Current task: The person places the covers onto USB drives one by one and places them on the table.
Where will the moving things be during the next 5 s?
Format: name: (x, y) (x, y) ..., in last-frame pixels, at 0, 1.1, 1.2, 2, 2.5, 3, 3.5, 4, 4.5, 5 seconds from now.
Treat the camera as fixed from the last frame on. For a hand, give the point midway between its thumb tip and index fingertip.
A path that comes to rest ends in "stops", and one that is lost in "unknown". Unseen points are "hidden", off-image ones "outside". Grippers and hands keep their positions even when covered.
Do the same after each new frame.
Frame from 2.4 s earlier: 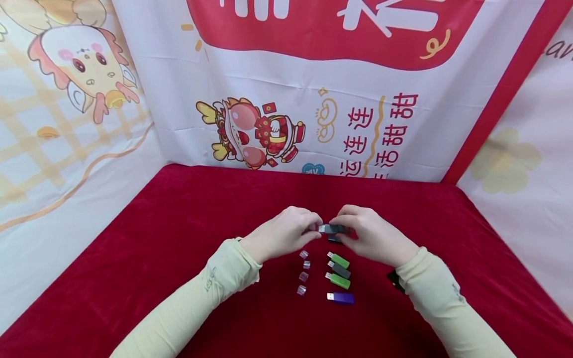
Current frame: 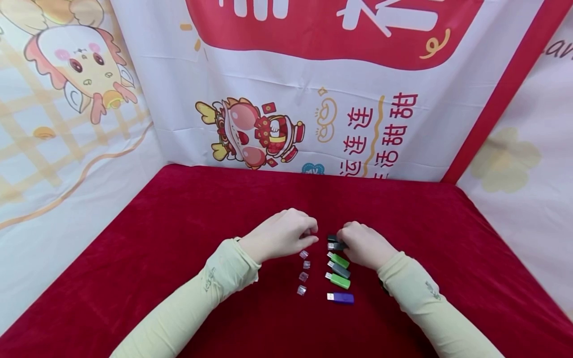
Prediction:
left hand: (311, 240) (303, 243) (303, 244) (302, 245) (303, 247) (301, 247) (299, 249) (299, 256) (300, 256) (296, 254)
right hand: (338, 248) (339, 261) stops

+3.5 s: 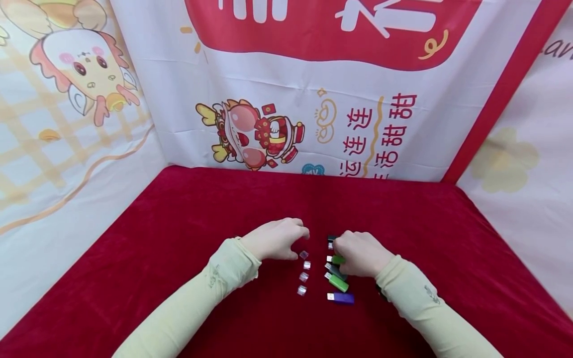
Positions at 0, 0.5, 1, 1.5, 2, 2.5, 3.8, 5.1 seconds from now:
green USB drive: (337, 260) (336, 260) (335, 259) (336, 259) (336, 258) (335, 245) (327, 240) (327, 238)
clear USB cap: (304, 255) (303, 254) (303, 252) (304, 251) (301, 247) (303, 242) (308, 239) (312, 239)
right hand: (339, 263) (339, 262) (339, 261) (337, 261) (337, 261) (330, 252) (322, 247) (321, 246)

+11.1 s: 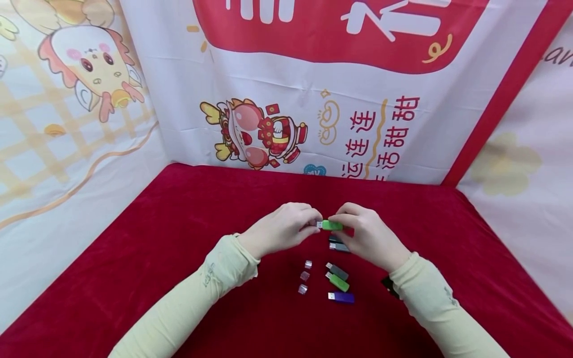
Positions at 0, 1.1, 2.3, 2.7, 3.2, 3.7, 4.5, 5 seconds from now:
green USB drive: (331, 226) (336, 234) (341, 253) (341, 252) (341, 252) (339, 254) (333, 254) (333, 254)
clear USB cap: (320, 225) (326, 234) (332, 253) stops
left hand: (316, 228) (311, 236) (309, 240) (308, 242) (308, 244) (306, 246) (301, 247) (301, 248)
right hand: (324, 231) (331, 240) (338, 256) (338, 255) (338, 254) (339, 254) (333, 268) (334, 274)

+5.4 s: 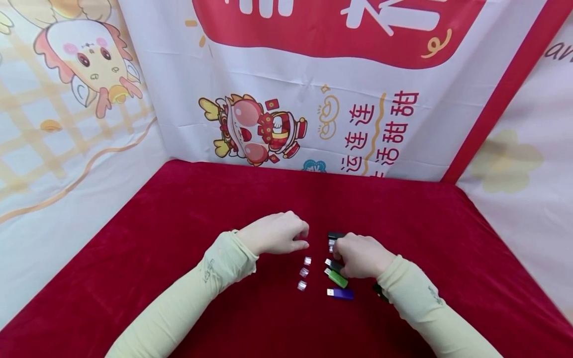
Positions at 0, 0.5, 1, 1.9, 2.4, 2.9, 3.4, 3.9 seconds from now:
gray USB drive: (335, 266) (334, 265) (334, 266) (331, 260) (331, 260) (333, 256) (343, 241) (344, 239)
right hand: (336, 267) (336, 269) (335, 267) (331, 263) (330, 263) (329, 262) (337, 248) (340, 245)

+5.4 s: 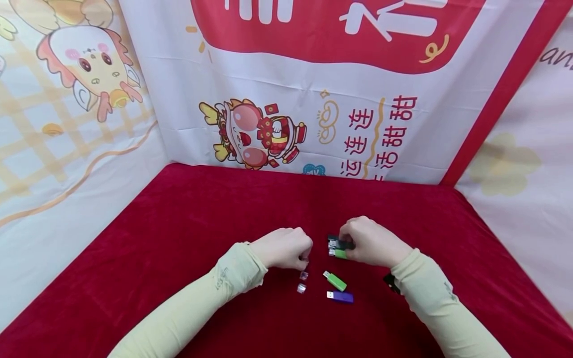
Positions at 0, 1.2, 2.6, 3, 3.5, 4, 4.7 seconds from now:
gray USB drive: (341, 245) (336, 241) (333, 240) (332, 239) stops
clear USB cap: (305, 262) (313, 241) (319, 240) (321, 238) stops
left hand: (298, 262) (310, 246) (314, 244) (315, 243) (316, 240) stops
right hand: (338, 250) (330, 247) (327, 246) (327, 244) (327, 241) stops

